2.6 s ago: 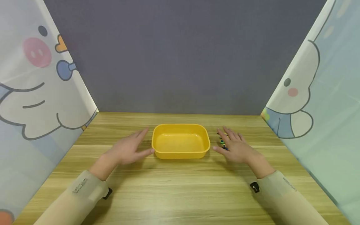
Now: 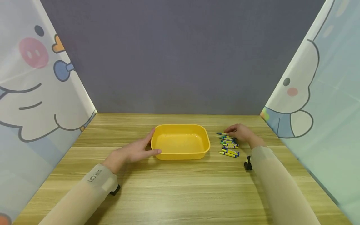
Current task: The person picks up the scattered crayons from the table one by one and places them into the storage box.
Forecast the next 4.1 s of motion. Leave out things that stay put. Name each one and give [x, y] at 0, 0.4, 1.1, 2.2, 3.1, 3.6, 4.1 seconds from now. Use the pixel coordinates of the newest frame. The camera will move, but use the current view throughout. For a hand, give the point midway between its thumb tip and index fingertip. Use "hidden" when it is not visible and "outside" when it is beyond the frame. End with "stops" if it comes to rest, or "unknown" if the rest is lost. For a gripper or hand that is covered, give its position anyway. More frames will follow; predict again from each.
dark blue crayon: [223, 134] [222, 131] [198, 126] [165, 137] stops
right hand: [228, 134] [225, 132] [200, 127] [165, 138] stops

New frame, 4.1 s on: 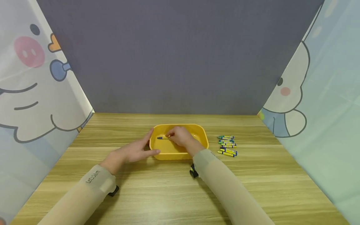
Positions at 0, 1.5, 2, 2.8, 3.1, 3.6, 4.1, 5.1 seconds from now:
green crayon: [226, 137] [226, 137] [226, 137] [225, 129] [215, 126] [192, 128] [172, 134] [165, 141]
right hand: [166, 138] [228, 132] [231, 137] [228, 130] [219, 127] [196, 128] [175, 135] [166, 141]

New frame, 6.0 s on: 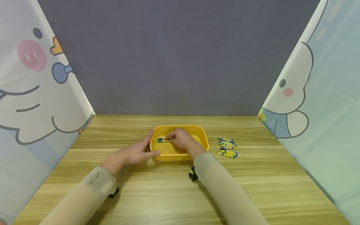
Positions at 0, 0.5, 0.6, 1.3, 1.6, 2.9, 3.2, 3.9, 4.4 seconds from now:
teal blue crayon: [226, 139] [226, 139] [226, 139] [226, 139] [226, 139] [231, 139] [224, 132] [188, 133] [170, 138]
right hand: [166, 142] [165, 137] [166, 135] [214, 130] [228, 136] [234, 140] [224, 133] [189, 134] [169, 140]

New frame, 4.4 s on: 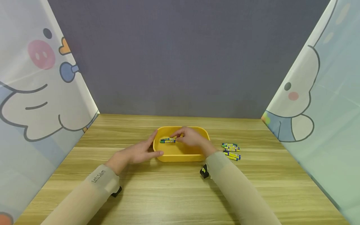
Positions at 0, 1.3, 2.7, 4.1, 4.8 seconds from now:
blunt dark green crayon: [229, 144] [229, 144] hidden [234, 144] [218, 131]
right hand: [172, 140] [167, 144] [196, 125] [239, 145] [222, 132]

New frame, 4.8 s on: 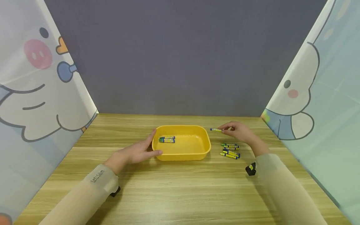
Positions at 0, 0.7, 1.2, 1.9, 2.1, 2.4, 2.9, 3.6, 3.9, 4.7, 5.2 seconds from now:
blunt dark green crayon: [217, 130] [181, 133] [166, 137] [167, 144] stops
right hand: [221, 131] [184, 134] [168, 139] [169, 145] [168, 144] [168, 144] [168, 144] [167, 141] [174, 135] [226, 140] [234, 144]

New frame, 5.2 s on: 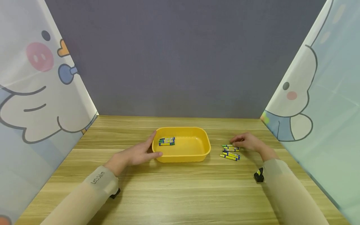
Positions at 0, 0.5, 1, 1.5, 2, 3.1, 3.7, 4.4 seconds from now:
light green crayon: [231, 146] [233, 145] [231, 142] [217, 132] [196, 131] [165, 143] [166, 146] [166, 146]
right hand: [233, 145] [238, 144] [237, 143] [221, 134] [199, 132] [166, 144] [167, 148] [167, 142]

